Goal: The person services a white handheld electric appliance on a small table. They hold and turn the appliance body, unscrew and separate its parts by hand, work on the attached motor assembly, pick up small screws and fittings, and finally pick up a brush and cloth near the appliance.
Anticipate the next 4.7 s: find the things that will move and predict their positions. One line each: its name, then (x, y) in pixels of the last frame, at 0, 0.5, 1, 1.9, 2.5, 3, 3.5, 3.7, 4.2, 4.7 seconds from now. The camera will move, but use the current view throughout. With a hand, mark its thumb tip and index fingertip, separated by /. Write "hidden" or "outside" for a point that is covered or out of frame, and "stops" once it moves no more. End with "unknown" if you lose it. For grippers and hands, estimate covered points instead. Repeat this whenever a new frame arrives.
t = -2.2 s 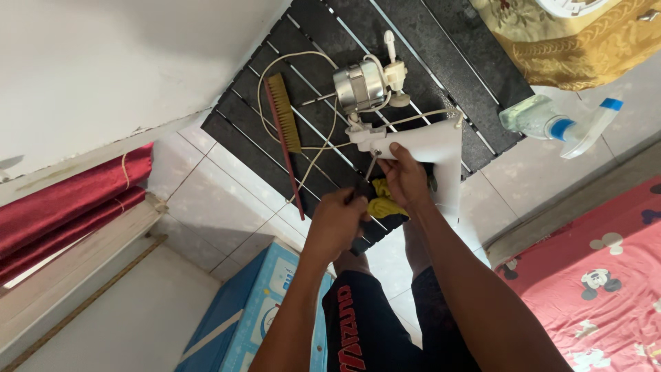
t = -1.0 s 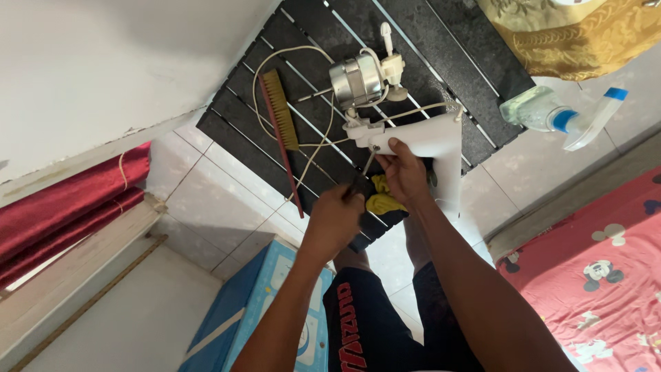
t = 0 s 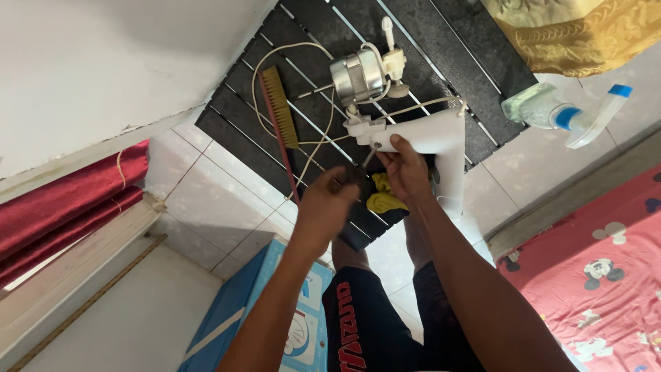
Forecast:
left hand: (357, 189)/(350, 170) (361, 199)/(350, 167) (354, 200)/(350, 172) (353, 183)/(348, 181) (353, 176)/(351, 186) (360, 176)/(356, 181) (354, 189)/(347, 178) (354, 193)/(347, 170) (361, 184)/(352, 185) (354, 184)/(343, 181)

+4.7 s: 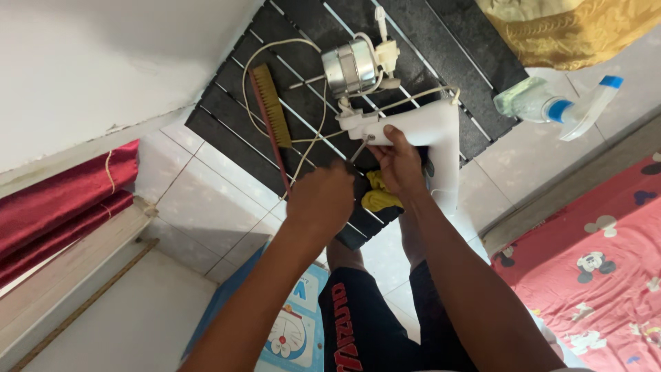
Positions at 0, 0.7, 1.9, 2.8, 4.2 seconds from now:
black-handled screwdriver: (352, 161) (323, 174) (338, 175) stops
yellow cloth: (378, 195) (378, 195) (385, 188) (392, 191) (400, 197)
red brush with yellow bristles: (272, 118) (272, 118) (272, 118) (272, 118) (391, 149)
left hand: (348, 180)/(337, 178) (341, 187)/(333, 177) (369, 195)/(359, 173) (382, 212)/(371, 205) (370, 202)/(364, 173)
right hand: (388, 122)/(380, 119) (393, 132)/(379, 127) (397, 205)/(398, 188) (434, 172)/(455, 149) (433, 170)/(453, 147)

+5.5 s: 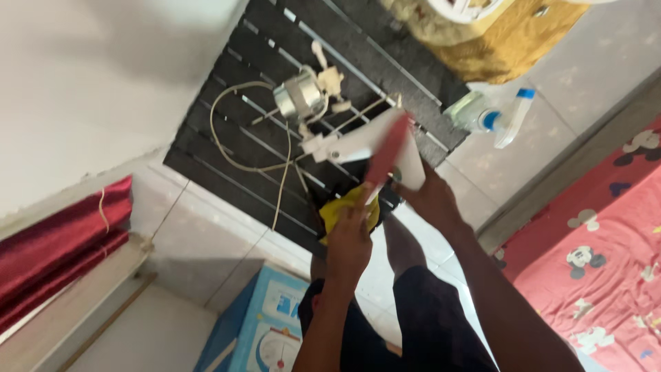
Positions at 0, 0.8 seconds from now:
red brush with yellow bristles: (384, 159) (395, 195)
left hand: (363, 221)/(364, 192) (399, 256)/(389, 231)
right hand: (395, 188)/(414, 159) (425, 159)/(415, 168)

